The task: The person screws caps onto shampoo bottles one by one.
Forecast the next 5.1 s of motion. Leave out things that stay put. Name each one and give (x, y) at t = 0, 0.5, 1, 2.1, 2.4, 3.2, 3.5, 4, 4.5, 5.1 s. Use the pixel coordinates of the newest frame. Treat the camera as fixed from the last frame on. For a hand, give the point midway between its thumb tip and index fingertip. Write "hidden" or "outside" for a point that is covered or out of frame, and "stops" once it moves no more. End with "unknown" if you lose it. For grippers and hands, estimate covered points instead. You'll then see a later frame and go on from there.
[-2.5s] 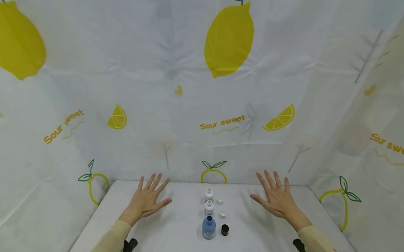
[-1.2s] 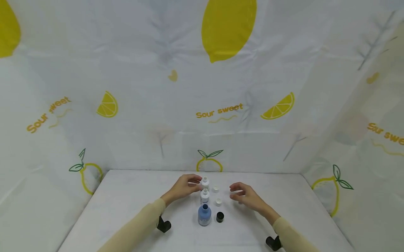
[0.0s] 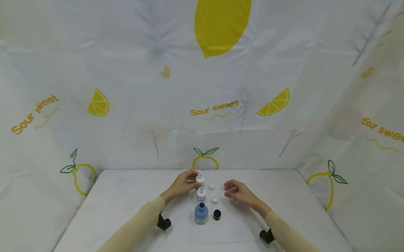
small white cap: (212, 186) (212, 186) (212, 186) (214, 177) (210, 174) (206, 171) (204, 170) (202, 171) stops
right hand: (229, 191) (221, 187) (217, 188) (217, 179) (215, 175) (208, 173) (207, 172) stops

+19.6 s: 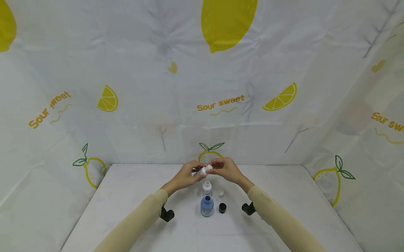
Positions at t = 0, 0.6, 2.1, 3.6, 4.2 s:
left hand: (211, 173) (211, 173) (213, 173) (206, 177) (207, 187)
right hand: (212, 170) (212, 170) (219, 168) (226, 173) (228, 175)

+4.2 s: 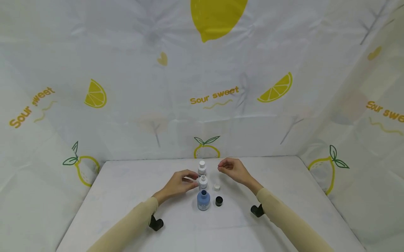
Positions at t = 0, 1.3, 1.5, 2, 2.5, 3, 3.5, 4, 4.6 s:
small white cap: (217, 187) (217, 187) (217, 187) (217, 186) (217, 185) (218, 180) (214, 173) (209, 172) (207, 173)
right hand: (224, 169) (225, 174) (224, 178) (221, 187) (221, 188) (221, 182) (218, 175) (213, 174) (209, 176)

